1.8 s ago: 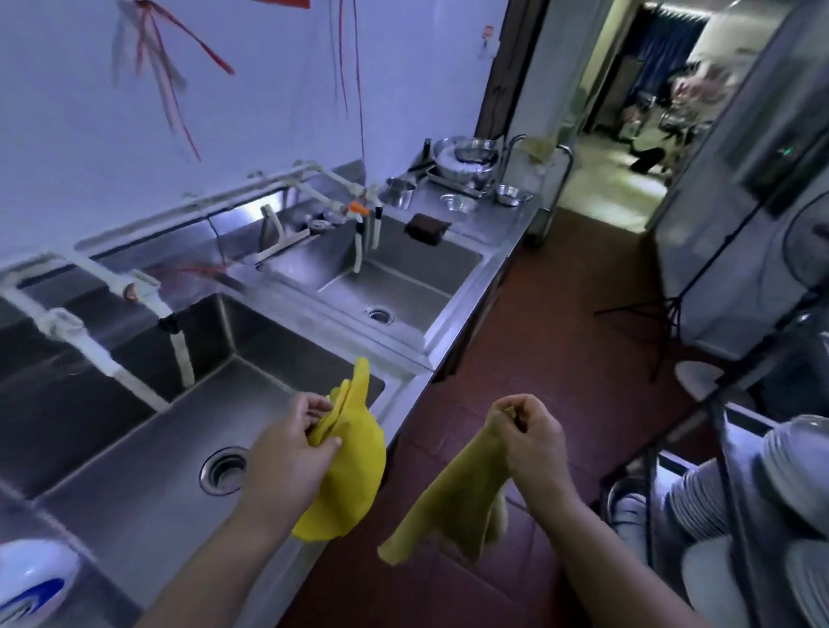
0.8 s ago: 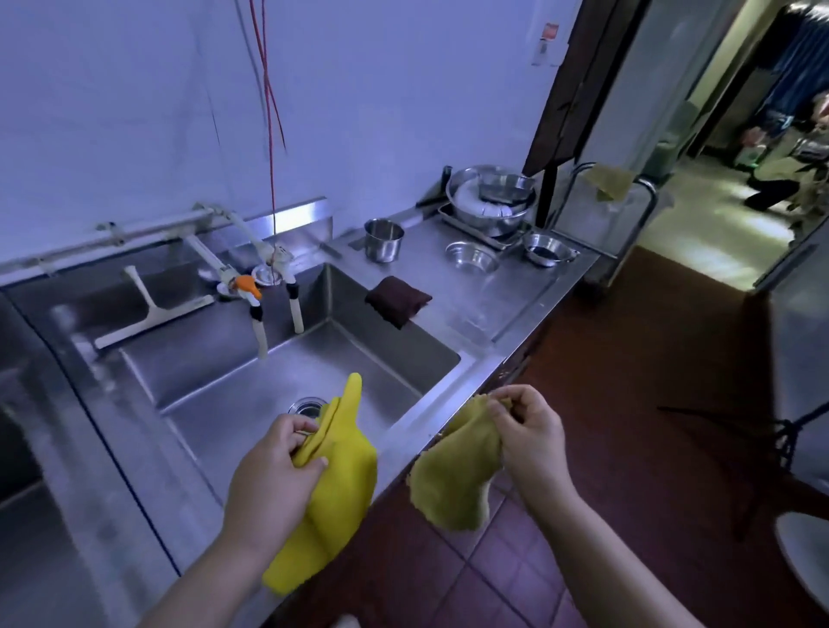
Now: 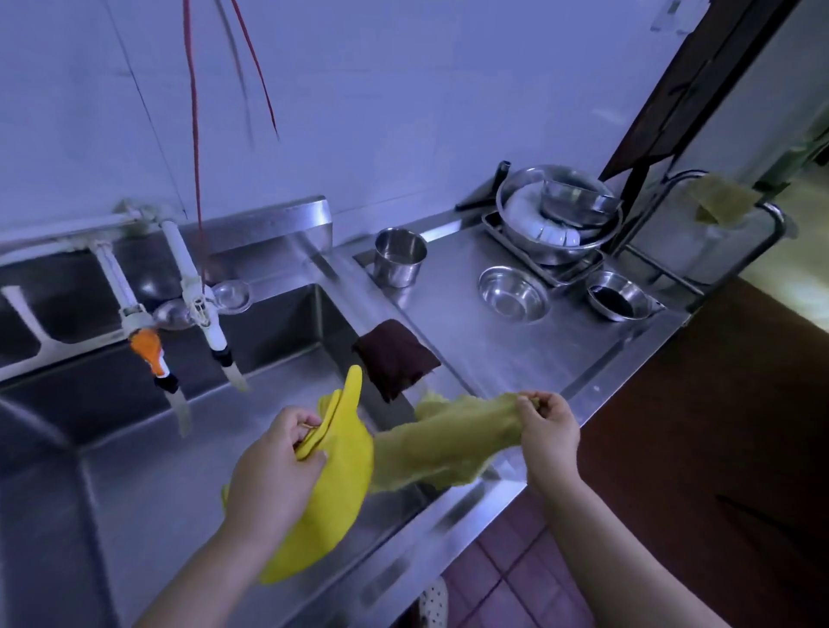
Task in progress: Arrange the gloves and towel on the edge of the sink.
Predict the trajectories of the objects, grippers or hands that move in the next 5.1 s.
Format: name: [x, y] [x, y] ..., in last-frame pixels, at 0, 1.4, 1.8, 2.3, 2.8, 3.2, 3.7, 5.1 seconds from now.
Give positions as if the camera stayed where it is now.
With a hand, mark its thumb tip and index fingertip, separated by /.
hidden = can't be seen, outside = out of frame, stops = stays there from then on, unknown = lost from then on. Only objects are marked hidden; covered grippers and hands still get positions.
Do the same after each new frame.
pair of yellow rubber gloves: [329, 479] [299, 375] [195, 267] [240, 252] [246, 267] [235, 260] stops
yellow-green towel: [443, 443] [433, 412] [433, 412] [433, 412] [433, 412] [433, 412] [433, 412] [459, 321]
left hand: [323, 453]/[320, 429] [284, 343]/[285, 276] [114, 240]/[105, 243] [174, 183]/[197, 185] [214, 225]/[228, 219] [173, 217]/[179, 192] [351, 351]/[358, 334] [423, 328]/[438, 313]
right hand: [524, 397]/[522, 396] [323, 341]/[308, 320] [235, 237]/[252, 225] [247, 234]/[279, 231] [253, 245]/[267, 234] [281, 261]/[280, 243] [441, 342]/[432, 338] [530, 309]/[533, 305]

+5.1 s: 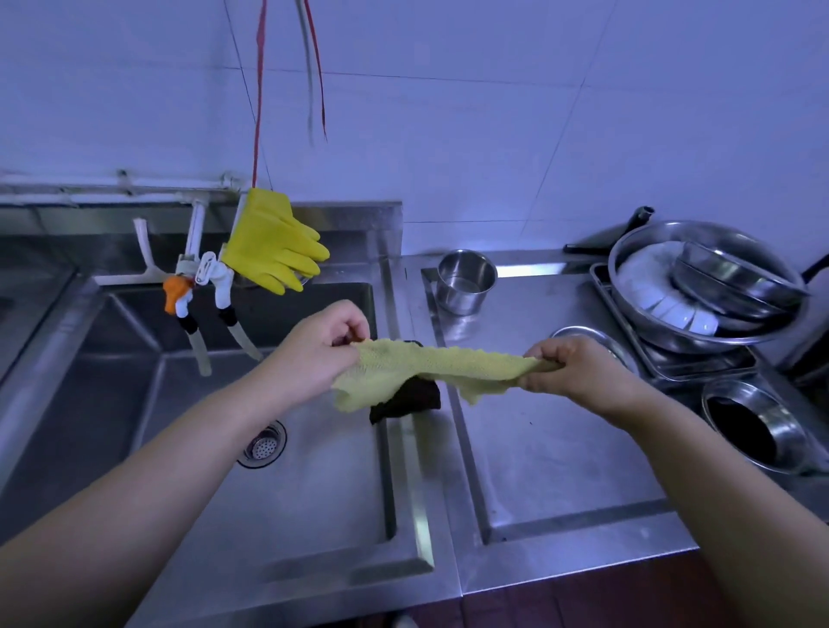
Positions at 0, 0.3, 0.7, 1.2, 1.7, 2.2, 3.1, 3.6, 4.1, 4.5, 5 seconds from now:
yellow-green towel: [427, 366] [435, 462] [427, 500] [418, 491] [421, 473] [414, 378] [430, 355] [379, 338] [376, 294] [383, 294] [378, 301]
left hand: [351, 356]/[365, 345] [352, 495]/[365, 493] [350, 486]/[360, 487] [350, 460]/[348, 453] [379, 520]/[379, 517] [389, 391]/[372, 363] [392, 341]/[397, 338] [375, 371]/[362, 339] [375, 317]/[369, 294] [369, 323]/[371, 306] [367, 331]/[365, 319]
right hand: [517, 386]/[522, 382] [525, 494]/[523, 490] [496, 471]/[497, 473] [455, 440]/[444, 425] [429, 442]/[430, 439] [442, 339]/[435, 323] [471, 325]/[458, 305] [393, 329]/[410, 333] [400, 285]/[408, 293] [419, 311]/[415, 287] [415, 317]/[411, 298]

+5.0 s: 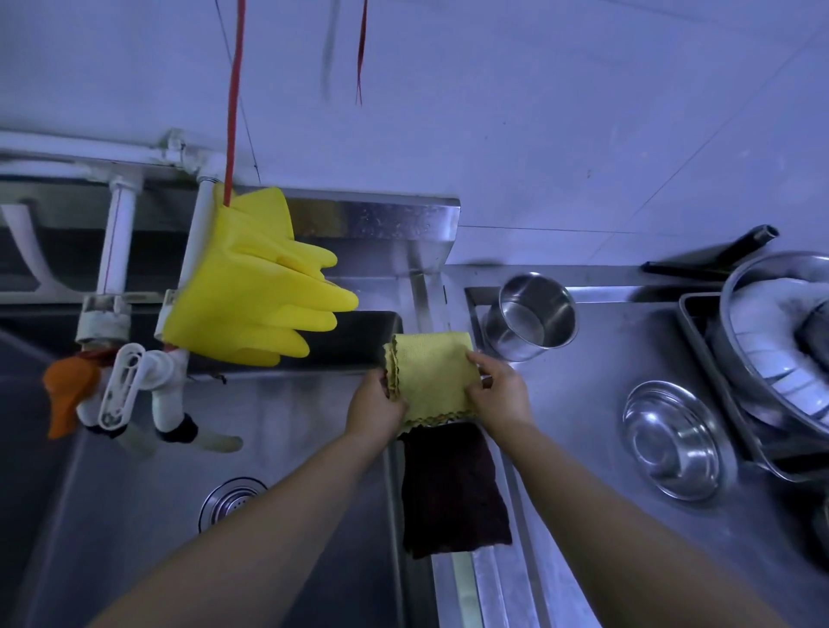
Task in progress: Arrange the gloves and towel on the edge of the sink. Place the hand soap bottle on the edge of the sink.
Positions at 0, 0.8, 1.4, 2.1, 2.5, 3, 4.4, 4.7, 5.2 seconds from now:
white hand soap bottle with pink pump: hidden hidden hidden hidden hidden hidden outside outside [397, 527]
left hand: [401, 400]/[397, 378] outside unknown
right hand: [474, 385]/[467, 351] outside unknown

